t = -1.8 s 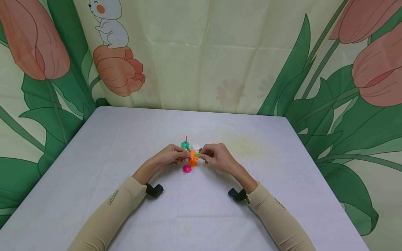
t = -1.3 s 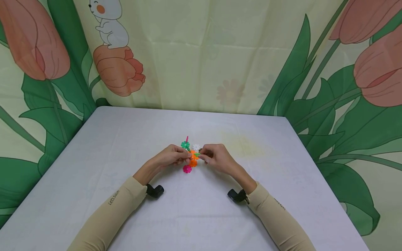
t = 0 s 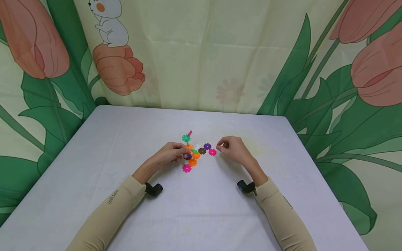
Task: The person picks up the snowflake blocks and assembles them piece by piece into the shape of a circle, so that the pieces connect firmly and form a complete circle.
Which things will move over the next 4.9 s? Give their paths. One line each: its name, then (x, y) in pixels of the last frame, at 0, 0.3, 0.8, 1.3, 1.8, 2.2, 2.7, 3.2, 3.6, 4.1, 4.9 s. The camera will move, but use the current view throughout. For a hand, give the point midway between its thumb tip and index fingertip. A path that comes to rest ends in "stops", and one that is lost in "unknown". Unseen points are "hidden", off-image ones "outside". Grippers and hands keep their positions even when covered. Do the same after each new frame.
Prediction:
pink snowflake block: (212, 152) (212, 152) (213, 152) (214, 153) (214, 154) (213, 154) (212, 155) (211, 152) (207, 154) (202, 157) (201, 158)
right hand: (218, 148) (218, 151) (215, 153) (218, 153) (217, 154) (214, 154) (214, 158) (215, 156) (211, 159) (206, 161) (204, 162)

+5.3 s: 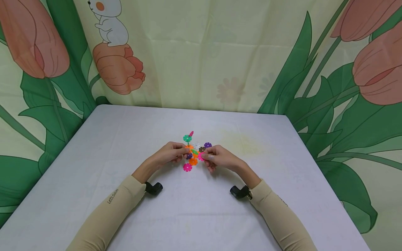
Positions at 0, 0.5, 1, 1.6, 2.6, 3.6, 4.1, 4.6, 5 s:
pink snowflake block: (201, 157) (201, 157) (200, 157) (199, 158) (199, 159) (196, 160) (196, 156) (194, 154) (194, 153)
left hand: (190, 154) (191, 155) (191, 155) (190, 155) (190, 157) (191, 155) (195, 162) (193, 160) (193, 159)
right hand: (205, 161) (204, 161) (203, 161) (203, 161) (202, 162) (202, 166) (201, 161) (203, 156) (212, 149)

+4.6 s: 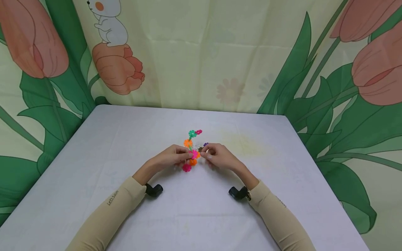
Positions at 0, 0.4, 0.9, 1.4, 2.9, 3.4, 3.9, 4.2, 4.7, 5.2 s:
purple snowflake block: (206, 144) (206, 144) (208, 146) (212, 150) (200, 153) (199, 152) stops
right hand: (203, 156) (211, 149) (209, 147) (214, 152) (205, 155) (204, 155) (203, 154) (202, 155) stops

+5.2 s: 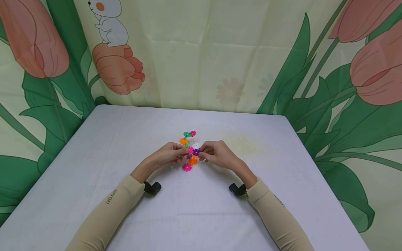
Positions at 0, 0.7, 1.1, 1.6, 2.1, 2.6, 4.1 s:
pink snowflake block: (190, 151) (190, 151) (190, 151) (189, 152) (189, 151) (185, 144) (185, 144)
purple snowflake block: (196, 152) (195, 152) (195, 152) (194, 154) (193, 152) (190, 147) (190, 147)
pink snowflake block: (187, 167) (187, 167) (187, 167) (187, 167) (187, 167) (187, 167) (197, 161)

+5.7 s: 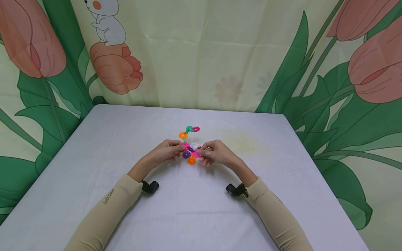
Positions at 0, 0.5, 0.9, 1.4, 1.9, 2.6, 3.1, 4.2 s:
pink snowflake block: (186, 146) (186, 145) (186, 146) (186, 146) (186, 147) (186, 146) (185, 144) (180, 140)
purple snowflake block: (190, 149) (190, 149) (190, 149) (190, 150) (190, 150) (191, 149) (190, 147) (185, 143)

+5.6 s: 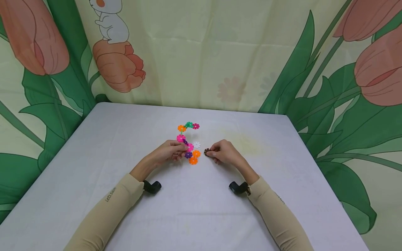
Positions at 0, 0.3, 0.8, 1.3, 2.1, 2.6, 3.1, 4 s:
brown snowflake block: (207, 152) (207, 152) (198, 155) (197, 154) (197, 150) stops
right hand: (210, 156) (209, 156) (203, 160) (199, 160) (201, 155) stops

